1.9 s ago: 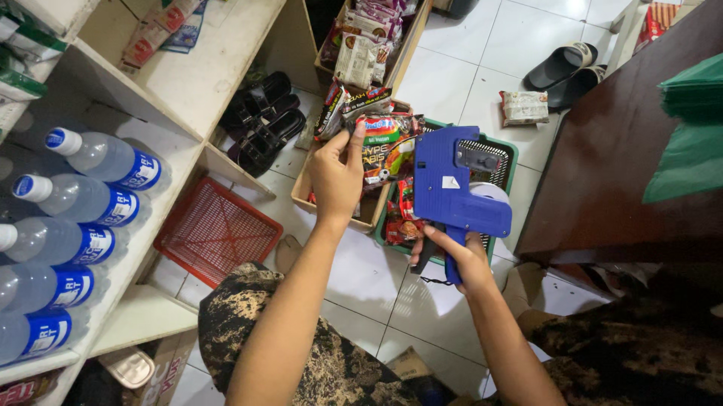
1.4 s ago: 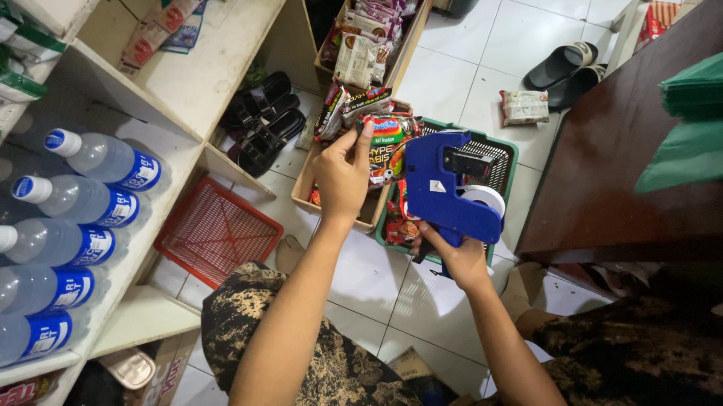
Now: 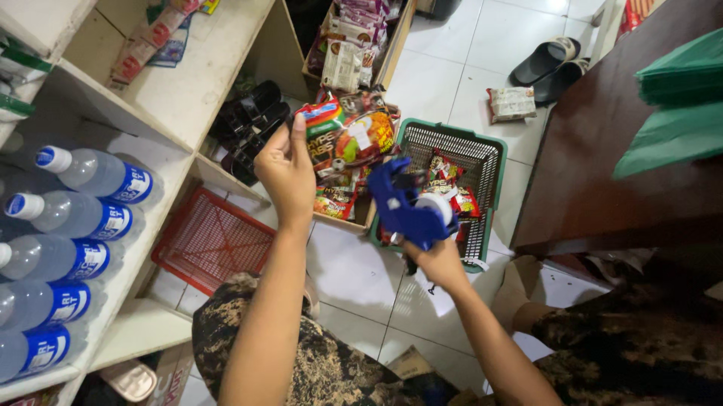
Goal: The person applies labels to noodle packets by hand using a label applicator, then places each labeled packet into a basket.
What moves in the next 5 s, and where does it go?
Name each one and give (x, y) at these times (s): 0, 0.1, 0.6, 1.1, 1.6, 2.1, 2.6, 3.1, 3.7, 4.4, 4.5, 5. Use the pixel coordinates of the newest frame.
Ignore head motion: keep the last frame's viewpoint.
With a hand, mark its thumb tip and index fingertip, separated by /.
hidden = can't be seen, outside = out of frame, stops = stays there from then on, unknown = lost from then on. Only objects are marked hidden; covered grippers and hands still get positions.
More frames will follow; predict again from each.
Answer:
blue label gun: (409, 206) (428, 196) (485, 165) (483, 116) (466, 117) (516, 159) (498, 178) (450, 177) (440, 185) (462, 167) (463, 147) (491, 116)
dark Indomie noodle packet: (348, 135) (354, 135) (377, 139) (396, 151) (389, 155) (388, 159) (425, 163) (420, 142) stops
red Indomie noodle packet: (357, 105) (357, 105) (357, 105) (357, 105) (357, 105) (357, 105) (357, 105) (357, 105) (360, 121) (377, 165) (386, 169) (421, 188)
left hand: (299, 121)/(312, 122) (309, 119)/(320, 135) (334, 127)/(340, 145) (359, 138)/(367, 136) (356, 140)/(363, 157) (353, 150)/(360, 151) (386, 193)/(370, 177) (353, 185)/(349, 164) (365, 138)/(357, 145) (357, 193)/(359, 160) (360, 201)/(366, 164) (375, 160)/(391, 155)
right hand: (403, 243)/(410, 225) (413, 231)/(418, 217) (439, 206)/(459, 196) (414, 162)/(436, 157) (410, 156)/(425, 149) (475, 189)/(484, 181) (470, 211)/(475, 210) (431, 209)/(435, 205) (423, 215)/(425, 211) (434, 195)/(441, 190) (432, 180)/(436, 174) (460, 168)/(458, 162)

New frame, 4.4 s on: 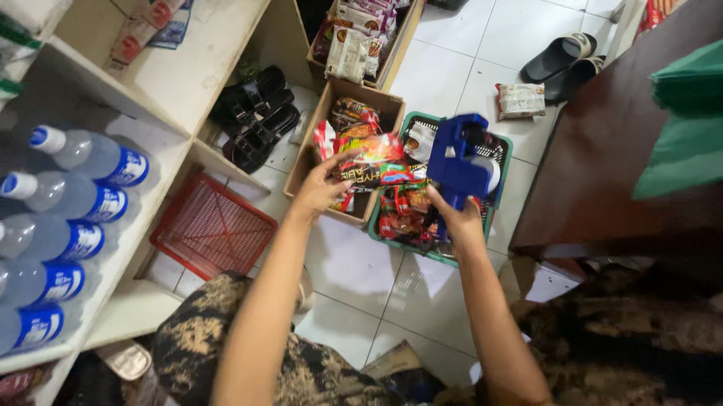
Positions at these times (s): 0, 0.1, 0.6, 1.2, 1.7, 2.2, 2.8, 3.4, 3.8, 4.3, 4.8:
blue label gun: (462, 164) (462, 143) (492, 111) (534, 94) (527, 101) (498, 95) (508, 113) (457, 163) (440, 180) (398, 187) (390, 179)
red Indomie noodle packet: (373, 159) (380, 166) (411, 191) (368, 144) (376, 120) (419, 179) (366, 129) (329, 130) (310, 131) (314, 126) (303, 126)
left hand: (352, 186)/(355, 152) (353, 196)/(360, 157) (367, 155)/(385, 150) (332, 126)/(339, 127) (336, 158)/(340, 153) (364, 141)/(353, 110) (326, 137)/(325, 132) (292, 135)/(302, 129) (285, 138)/(294, 139) (296, 134)/(305, 149) (287, 134)/(300, 133)
right hand: (431, 192)/(439, 187) (429, 176)/(434, 171) (456, 167)/(456, 159) (485, 150)/(487, 157) (457, 161)/(467, 142) (448, 182)/(462, 145) (471, 169)/(473, 168) (440, 213)/(436, 223) (404, 225)/(406, 217) (373, 228)/(381, 221) (372, 220)/(376, 212)

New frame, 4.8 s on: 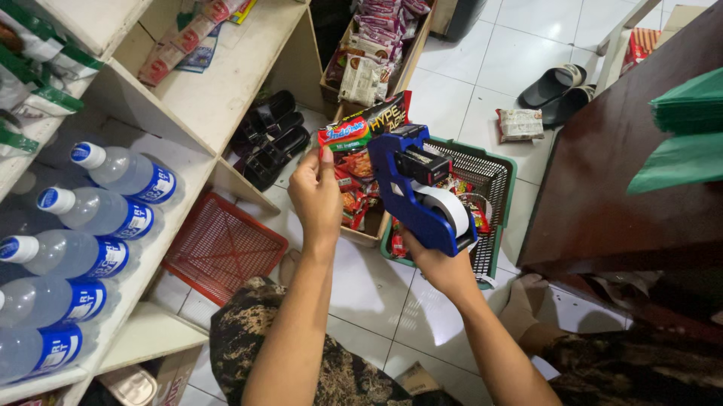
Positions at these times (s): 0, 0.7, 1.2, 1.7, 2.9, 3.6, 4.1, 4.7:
blue label gun: (420, 192) (421, 201) (467, 199) (503, 116) (510, 193) (450, 199) stops
red Indomie noodle packet: (365, 138) (371, 142) (385, 138) (415, 151) (446, 187) (485, 160) stops
red Indomie noodle packet: hidden hidden hidden hidden (365, 165) (369, 168) (370, 184) (378, 152)
left hand: (327, 149)/(336, 149) (329, 151)/(337, 152) (336, 140)/(339, 148) (362, 147)/(365, 147) (427, 202)/(421, 195) (361, 176)/(350, 152) (368, 195)/(351, 178) (371, 159)/(355, 149)
right hand: (403, 231)/(406, 224) (406, 241)/(409, 231) (435, 230)/(442, 223) (428, 175)/(446, 188) (482, 225)/(486, 220) (440, 226)/(435, 235) (446, 232)/(448, 243) (449, 239)/(444, 247)

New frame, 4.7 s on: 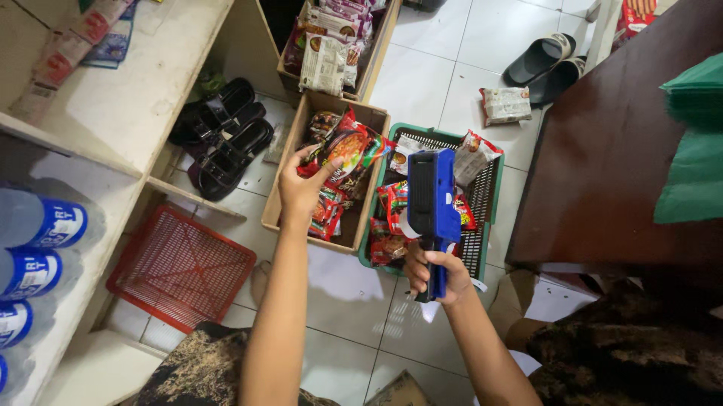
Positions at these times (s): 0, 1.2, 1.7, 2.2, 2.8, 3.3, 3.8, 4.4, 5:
blue label gun: (433, 203) (442, 216) (461, 226) (520, 193) (491, 165) (531, 188) (557, 183) (460, 223) (415, 226)
red Indomie noodle packet: (348, 150) (309, 164) (331, 178) (413, 186) (400, 248) (407, 212) (414, 211) (358, 161) (352, 161)
left hand: (339, 161)/(321, 147) (259, 158)/(271, 149) (282, 157)/(295, 165) (348, 206)/(351, 194) (389, 198)/(381, 182) (362, 179)/(362, 185) (361, 170)/(362, 182) (306, 150)/(318, 161) (304, 154)/(312, 164)
right hand: (432, 253)/(426, 261) (430, 280)/(424, 281) (416, 274)/(417, 265) (413, 217)/(441, 199) (435, 236)/(452, 206) (457, 221)/(472, 216) (472, 218)/(487, 212) (422, 263)/(431, 257) (392, 264)/(398, 254)

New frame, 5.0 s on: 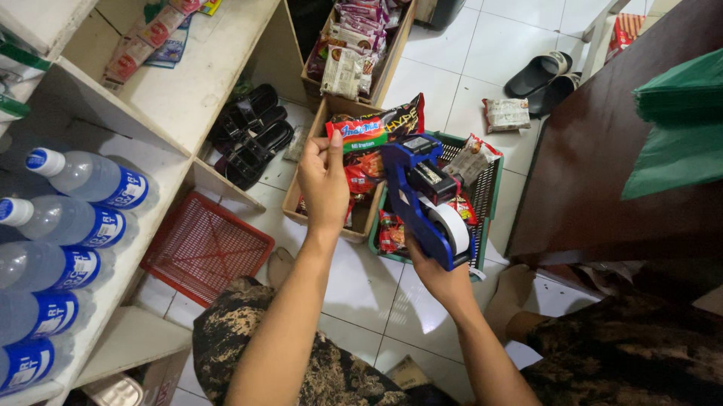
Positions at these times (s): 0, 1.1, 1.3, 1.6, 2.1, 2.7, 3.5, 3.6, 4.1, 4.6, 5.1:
blue label gun: (426, 201) (432, 217) (480, 188) (521, 136) (501, 163) (499, 177) (429, 183) (423, 182) stops
red Indomie noodle packet: (376, 141) (380, 143) (391, 148) (409, 155) (428, 184) (428, 186) (443, 173) stops
red Indomie noodle packet: (339, 202) (339, 202) (339, 202) (339, 202) (339, 202) (339, 202) (339, 202) (339, 202) (324, 176) (335, 164) (343, 134)
left hand: (336, 137)/(341, 147) (326, 123)/(329, 134) (345, 123)/(345, 136) (367, 129)/(368, 141) (396, 184)/(392, 175) (412, 202)/(398, 179) (337, 198)/(329, 176) (329, 198)/(321, 180) (332, 203)/(342, 175) (347, 194)/(347, 191) (330, 164)/(320, 162)
right hand: (405, 232)/(410, 225) (417, 245)/(419, 244) (440, 219)/(441, 222) (461, 175)/(477, 169) (466, 190)/(479, 180) (467, 199)/(474, 197) (409, 216)/(408, 213) (402, 214)/(404, 218) (413, 218)/(409, 218) (421, 216)/(413, 225) (421, 213)/(422, 229)

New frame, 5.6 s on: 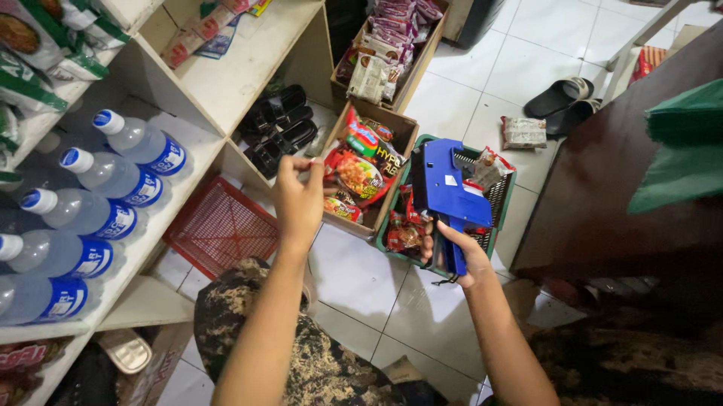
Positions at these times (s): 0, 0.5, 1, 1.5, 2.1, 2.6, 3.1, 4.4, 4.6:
blue label gun: (450, 189) (494, 182) (516, 173) (522, 181) (549, 187) (545, 185) (529, 181) (440, 201) (440, 201)
red Indomie noodle packet: (364, 161) (399, 172) (431, 185) (432, 187) (456, 182) (451, 186) (429, 186) (393, 143) (394, 140)
left hand: (320, 161)/(314, 167) (344, 174)/(341, 174) (375, 163)/(385, 160) (381, 150)/(388, 164) (411, 177)/(412, 175) (402, 167)/(405, 173) (389, 151)/(402, 153) (354, 134)/(371, 146) (352, 132)/(369, 144)
right hand: (442, 224)/(429, 228) (444, 213)/(453, 201) (457, 209)/(472, 189) (470, 206)/(477, 194) (494, 208)/(495, 193) (491, 207)/(495, 200) (476, 209)/(482, 201) (423, 234)/(428, 231) (422, 236)/(429, 231)

